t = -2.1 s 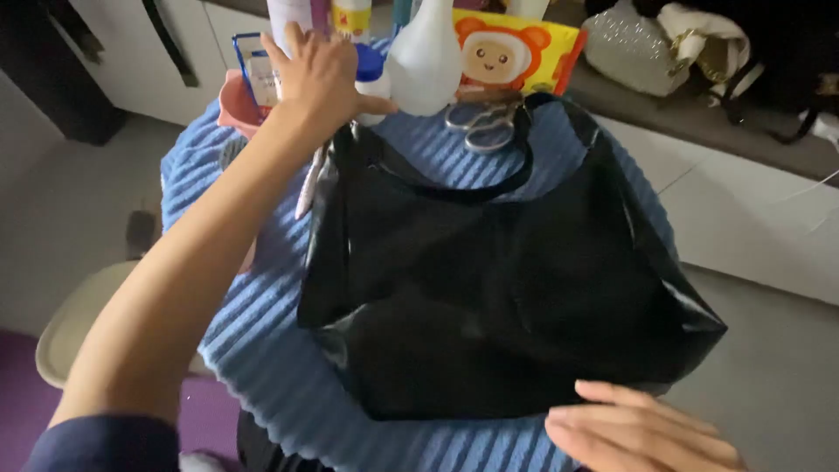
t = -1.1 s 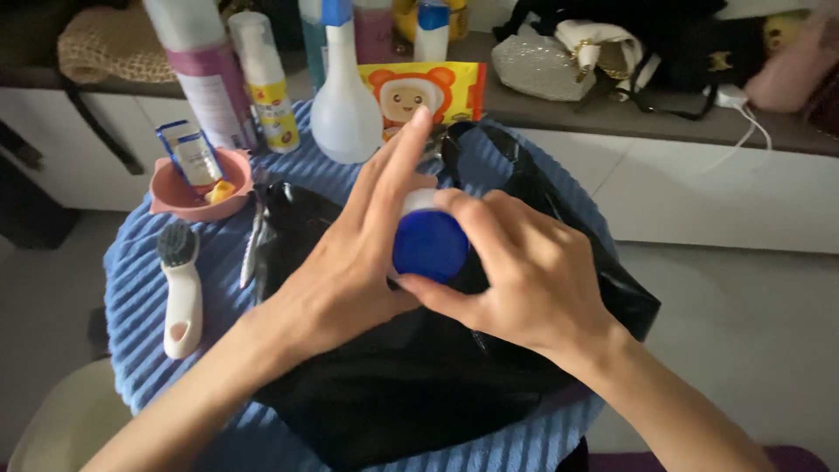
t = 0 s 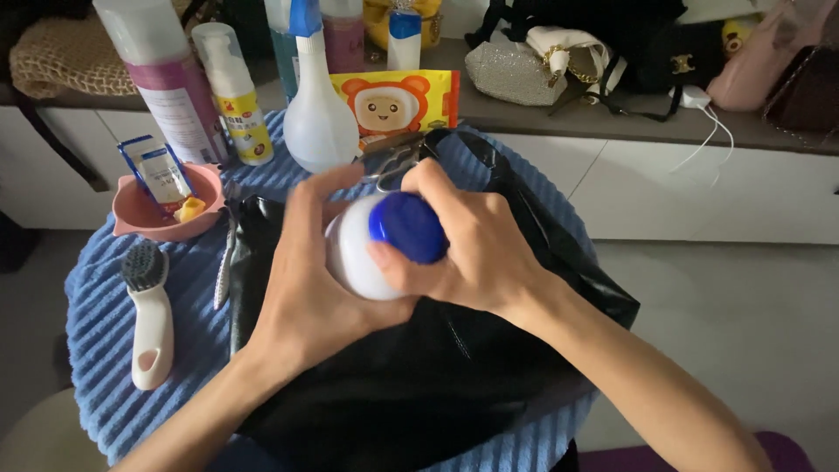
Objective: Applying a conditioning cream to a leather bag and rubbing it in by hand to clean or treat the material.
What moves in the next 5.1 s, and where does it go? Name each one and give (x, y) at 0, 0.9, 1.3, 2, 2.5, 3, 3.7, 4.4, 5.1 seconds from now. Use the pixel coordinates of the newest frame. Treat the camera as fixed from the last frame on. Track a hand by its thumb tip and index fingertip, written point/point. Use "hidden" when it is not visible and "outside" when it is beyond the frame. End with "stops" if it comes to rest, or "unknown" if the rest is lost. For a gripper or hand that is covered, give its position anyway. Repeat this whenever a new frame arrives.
white cream jar: (359, 249) (359, 231) (366, 223) (359, 223) (360, 225) (354, 242) (346, 220) (360, 235) (268, 165)
blue jar lid: (408, 228) (447, 250) (427, 292) (415, 285) (407, 225) (396, 242) (399, 226) (410, 253) (261, 133)
left hand: (412, 302)/(354, 173) (368, 277)/(350, 179) (386, 243)/(364, 175) (377, 237)/(358, 176) (374, 263)/(353, 168) (395, 288)/(356, 178) (323, 235)/(338, 177) (364, 241)/(384, 208) (291, 170)/(234, 119)
right hand: (373, 255)/(403, 208) (431, 277)/(428, 217) (402, 319)/(377, 228) (390, 318)/(379, 274) (392, 272)/(431, 124) (387, 302)/(382, 177) (419, 135)/(381, 96) (427, 134)/(430, 113) (547, 243)/(517, 193)

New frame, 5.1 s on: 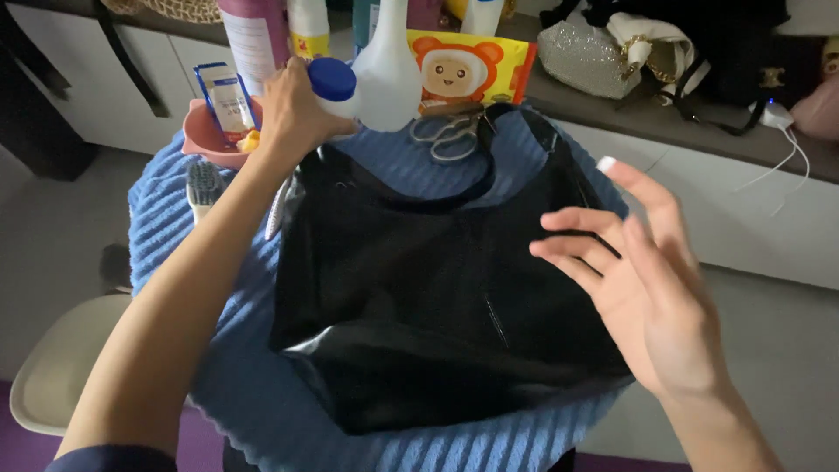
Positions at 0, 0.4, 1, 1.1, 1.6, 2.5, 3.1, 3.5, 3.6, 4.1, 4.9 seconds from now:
blue jar lid: (332, 77) (329, 95) stops
left hand: (354, 121)/(309, 59) (399, 127)/(389, 101) (435, 338)/(429, 346) (433, 318)/(429, 327) (424, 297)/(435, 302) (416, 293)/(428, 302) (409, 292)/(426, 299) (411, 293)/(425, 301) (411, 293)/(424, 303) (412, 293)/(424, 304) (425, 293)/(429, 310)
right hand: (633, 225)/(603, 171) (705, 346)/(676, 269) (506, 441)/(481, 377) (489, 409)/(471, 350) (528, 391)/(483, 343) (592, 398)/(580, 342) (665, 443)/(634, 375) (644, 404)/(642, 340) (642, 400)/(641, 342) (638, 380)/(647, 361) (601, 425)/(581, 358)

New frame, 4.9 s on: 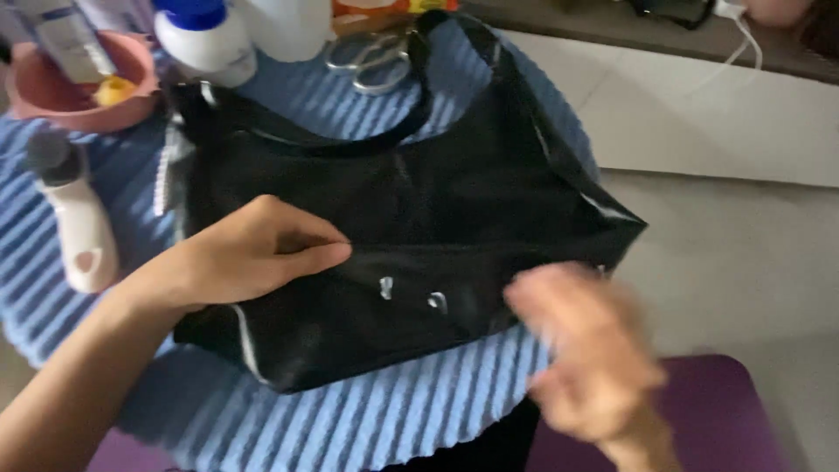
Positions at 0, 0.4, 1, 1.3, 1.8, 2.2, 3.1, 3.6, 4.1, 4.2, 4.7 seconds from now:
left hand: (347, 255)/(358, 272) (325, 255)/(365, 272) (327, 248)/(359, 249) (335, 220)/(344, 249) (321, 194)/(320, 258) (321, 189)/(300, 263) (279, 167)/(326, 253) (249, 160)/(329, 216) (208, 148)/(319, 174) (209, 144)/(328, 204) (209, 140)/(320, 198)
right hand: (549, 375)/(526, 303) outside/(335, 364) outside/(323, 345) (289, 463)/(319, 330) (285, 445)/(301, 305) (277, 436)/(325, 274) (273, 447)/(352, 271) outside/(275, 344) (227, 462)/(262, 291) (254, 446)/(319, 281) (309, 445)/(349, 299)

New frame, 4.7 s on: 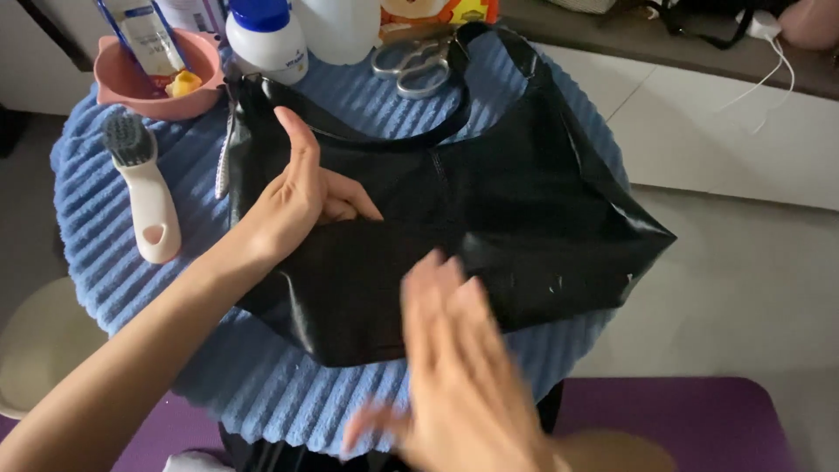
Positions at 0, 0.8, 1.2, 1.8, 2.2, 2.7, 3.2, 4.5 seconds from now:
black leather bag: (437, 220) (440, 227) (451, 226) (449, 222) (455, 232) (453, 232) (451, 227) (446, 219)
left hand: (294, 128)/(371, 189) (404, 233)/(385, 253) (401, 231)/(388, 250) (399, 234)/(382, 253) (484, 239)/(442, 266) (455, 230)/(416, 258) (445, 235)/(401, 248) (426, 236)/(439, 235)
right hand: (353, 411)/(397, 280) (408, 452)/(413, 326) (455, 379)/(452, 276) (465, 391)/(462, 293) (497, 394)/(491, 278) (479, 410)/(445, 312) (449, 360)/(478, 245) (385, 374)/(445, 242)

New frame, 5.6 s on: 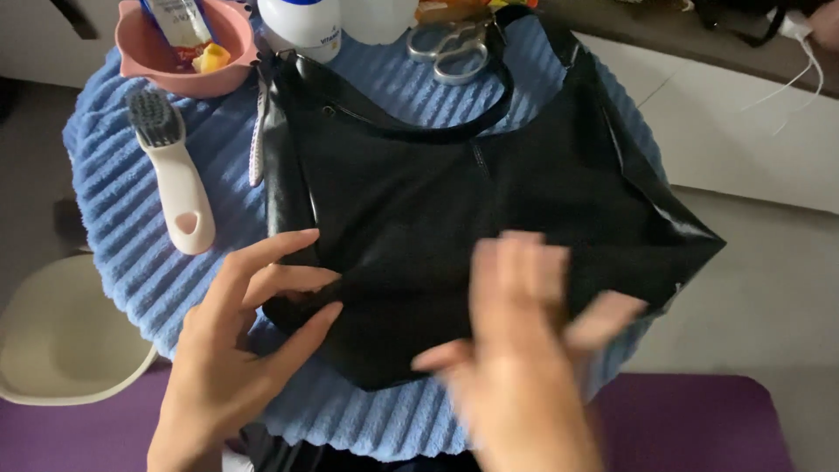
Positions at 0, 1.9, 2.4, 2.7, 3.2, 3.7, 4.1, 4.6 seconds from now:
left hand: (334, 311)/(313, 234) (314, 298)/(321, 267) (311, 295)/(315, 268) (315, 284)/(314, 261) (300, 277)/(323, 264) (298, 280)/(326, 260) (300, 280)/(327, 258) (302, 287)/(326, 260)
right hand: (420, 366)/(485, 248) (439, 386)/(503, 289) (474, 450)/(449, 363) (371, 457)/(367, 360) (313, 431)/(328, 304) (339, 402)/(319, 325) (323, 437)/(354, 292) (356, 436)/(386, 301)

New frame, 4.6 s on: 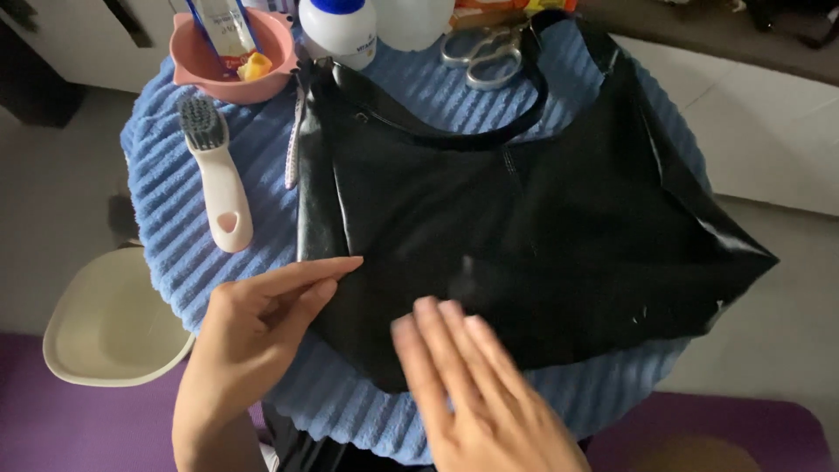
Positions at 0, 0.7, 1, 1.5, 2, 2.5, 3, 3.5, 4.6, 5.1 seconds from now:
black leather bag: (509, 243) (511, 243) (515, 244) (517, 243) (520, 241) (540, 217) (538, 217) (544, 210) (546, 209) (548, 220)
left hand: (332, 289)/(356, 263) (331, 286)/(357, 261) (334, 284)/(357, 260) (331, 286)/(352, 261) (336, 285)/(362, 261) (393, 229)/(401, 208) (386, 230)/(403, 218) (375, 217)/(406, 232) (384, 199)/(408, 204) (385, 202)/(406, 205)
right hand: (380, 439)/(413, 306) (387, 441)/(414, 292) (400, 451)/(415, 304) (424, 403)/(468, 272) (420, 432)/(413, 310) (460, 360)/(475, 247) (445, 358)/(433, 289) (459, 388)/(449, 275) (467, 331)/(465, 274) (442, 403)/(444, 280)

